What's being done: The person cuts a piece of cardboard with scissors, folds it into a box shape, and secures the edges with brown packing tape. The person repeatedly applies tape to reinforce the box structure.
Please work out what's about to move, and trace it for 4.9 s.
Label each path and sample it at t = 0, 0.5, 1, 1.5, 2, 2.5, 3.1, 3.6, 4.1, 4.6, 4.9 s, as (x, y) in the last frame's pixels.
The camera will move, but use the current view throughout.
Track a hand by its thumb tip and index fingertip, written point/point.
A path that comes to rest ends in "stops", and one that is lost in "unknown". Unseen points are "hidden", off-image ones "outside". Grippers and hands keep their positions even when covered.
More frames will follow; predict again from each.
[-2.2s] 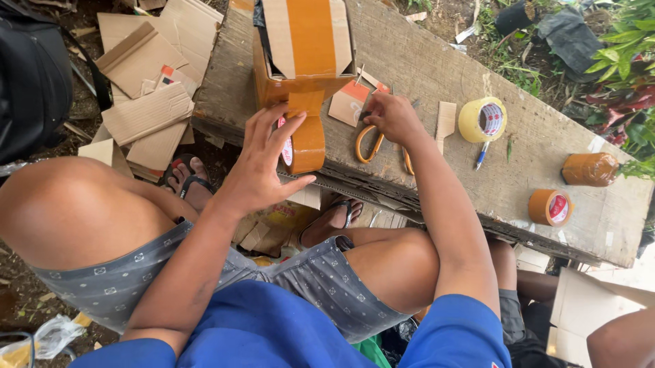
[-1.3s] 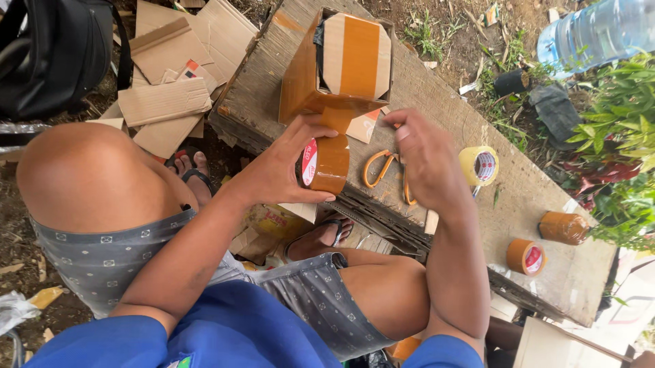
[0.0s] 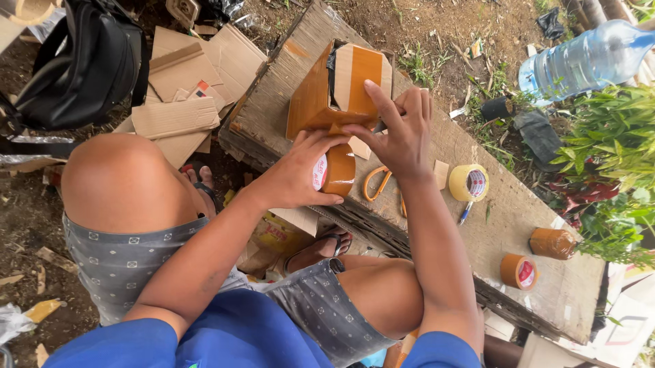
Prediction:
taped cardboard box: (338, 92) (340, 93) (340, 90) (340, 94) (340, 94) (346, 87) (338, 79) (334, 70) (352, 74) stops
brown packing tape roll: (334, 170) (314, 202) (317, 203) (320, 243) (266, 202) (259, 201) (260, 196) (266, 192) (328, 136) (400, 152) (420, 141)
left hand: (336, 204)/(346, 139) (309, 226)/(324, 171) (312, 232)/(331, 176) (304, 269)/(341, 222) (252, 237)/(306, 172) (240, 231)/(293, 174) (243, 231)/(294, 174) (257, 226)/(304, 162) (336, 139)/(328, 52) (392, 9)/outside outside
right hand: (344, 133)/(372, 86) (338, 130)/(371, 81) (331, 129)/(369, 83) (355, 151)/(395, 94) (392, 142)/(417, 105) (367, 126)/(381, 4) (348, 88)/(355, 10) (323, 53)/outside (337, 181)/(379, 121) (390, 173)/(397, 159) (436, 124)/(422, 137)

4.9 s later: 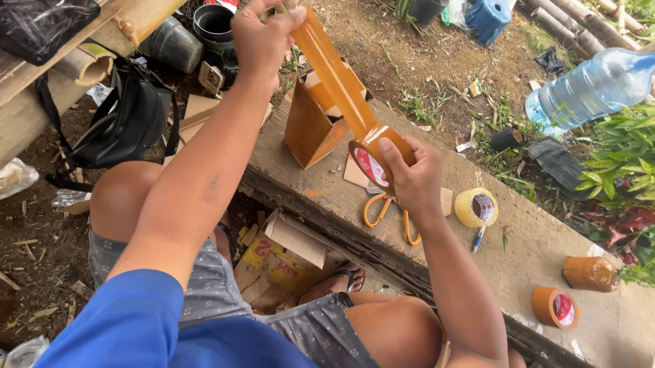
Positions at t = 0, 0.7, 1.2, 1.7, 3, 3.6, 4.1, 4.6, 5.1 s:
brown packing tape roll: (380, 160) (369, 152) (373, 149) (369, 148) (368, 149) (363, 153) (367, 149) (357, 154) (352, 160)
left hand: (304, 16)/(296, 7) (305, 21)/(296, 11) (304, 25)/(289, 7) (302, 24)/(288, 6) (292, 72)/(294, 60) (321, 74)/(313, 58) (337, 128)/(365, 78) (344, 131)/(370, 97) (331, 124)/(344, 104)
right hand: (387, 142)/(384, 158) (375, 137)/(369, 148) (385, 132)/(373, 144) (378, 135)/(370, 148) (379, 141)/(375, 154) (374, 144)/(371, 157) (381, 139)/(372, 154) (366, 144)/(355, 152) (362, 149)/(354, 158)

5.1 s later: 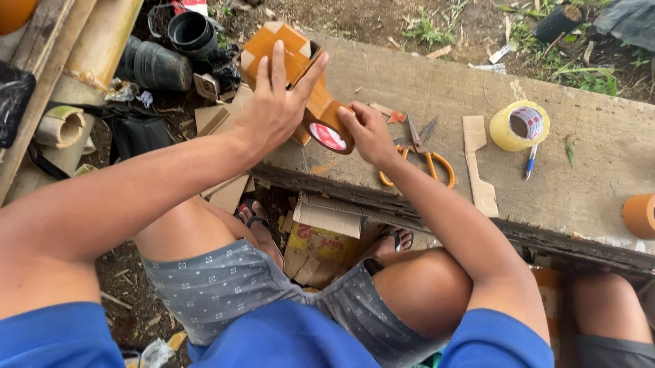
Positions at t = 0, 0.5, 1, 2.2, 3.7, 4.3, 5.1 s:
taped cardboard box: (283, 80) (286, 73) (293, 83) (309, 85) (311, 101) (322, 96) (311, 91)
brown packing tape roll: (332, 129) (333, 125) (304, 166) stops
small metal cutter blade: hidden hidden (388, 148) (388, 148) (388, 148) (388, 148) (385, 130)
left hand: (295, 98)/(301, 70) (303, 111)/(320, 67) (269, 60)/(283, 66) (300, 32)/(307, 31) (353, 98)/(320, 27) (355, 98)/(323, 13) (311, 135)/(292, 125)
right hand: (340, 111)/(338, 124) (335, 101)/(345, 79) (306, 111)/(292, 25) (306, 105)/(315, 21) (311, 121)/(340, 20) (400, 105)/(401, 104) (389, 153)/(391, 143)

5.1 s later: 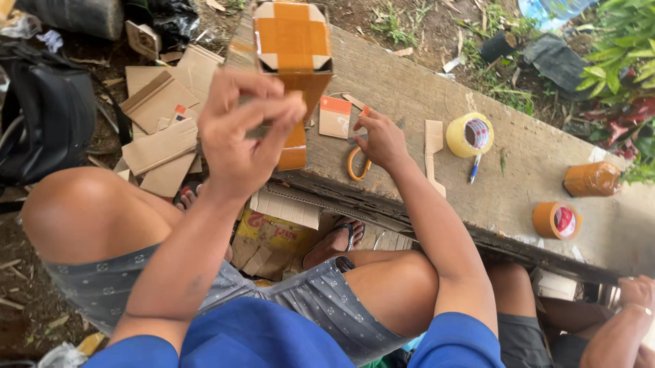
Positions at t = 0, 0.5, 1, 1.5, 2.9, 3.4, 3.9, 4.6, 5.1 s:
taped cardboard box: (293, 63) (293, 63) (293, 63) (293, 63) (277, 67) (278, 72) (275, 70) (266, 80) (266, 80)
brown packing tape roll: (290, 148) (263, 141) (263, 142) (258, 147) (266, 204) (145, 165) (129, 153) (131, 149) (131, 158)
small metal cutter blade: (361, 118) (360, 106) (325, 107) (263, 102) (302, 92) (312, 93) (313, 90) (363, 102) (339, 150)
left hand: (311, 115)/(291, 100) (289, 176)/(281, 115) (288, 171)/(285, 112) (287, 171)/(287, 109) (288, 218)/(299, 164) (189, 182)/(201, 105) (163, 165)/(172, 103) (167, 163)/(171, 96) (174, 166)/(169, 83)
right hand: (357, 140)/(360, 130) (363, 108)/(366, 104) (344, 103)/(333, 95) (296, 109)/(283, 98) (280, 102)/(294, 54) (285, 103)/(292, 57) (282, 103)/(295, 61) (332, 125)/(355, 81) (356, 135)/(388, 77)

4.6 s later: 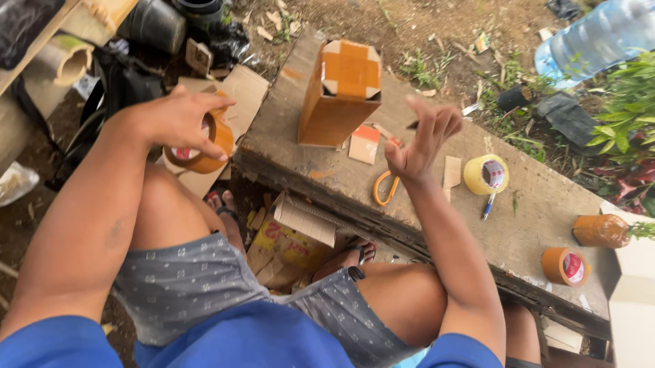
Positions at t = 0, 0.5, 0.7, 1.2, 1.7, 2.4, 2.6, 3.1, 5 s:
taped cardboard box: (339, 92) (339, 92) (339, 92) (327, 94) (344, 111) (330, 123) (328, 97) (340, 95) (340, 95)
brown packing tape roll: (199, 141) (201, 149) (202, 153) (202, 158) (204, 159) (205, 161) (210, 163) (212, 159) (426, 107)
small metal cutter blade: (413, 125) (387, 166) stops
left hand: (220, 159)/(232, 102) (227, 162)/(235, 90) (227, 164)/(239, 87) (226, 170)/(245, 101) (230, 173)/(247, 101) (229, 173)/(246, 100) (232, 175)/(251, 101) (233, 170)/(251, 101) outside
right hand: (378, 143)/(403, 108) (394, 156)/(428, 109) (376, 117)/(430, 45) (343, 124)/(337, 29) (387, 87)/(330, 75) (348, 154)/(335, 67) (356, 130)/(324, 45) (339, 129)/(344, 10) (427, 92)/(414, 79)

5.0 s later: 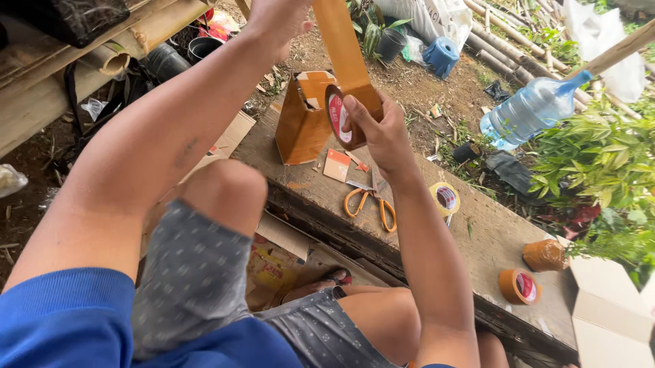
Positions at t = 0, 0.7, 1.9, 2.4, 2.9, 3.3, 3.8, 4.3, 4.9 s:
brown packing tape roll: (353, 116) (321, 162) (325, 166) (330, 164) stops
left hand: outside/(311, 0) (313, 63)/(313, 69) (305, 61)/(299, 67) (300, 68)/(294, 74) (301, 70)/(294, 76) (301, 74)/(295, 80) (297, 90)/(289, 97) (289, 106)/(280, 108) (307, 134)/(323, 76)
right hand: (347, 101)/(345, 100) (327, 157)/(327, 151) (336, 161)/(331, 158) (341, 160)/(335, 166) stops

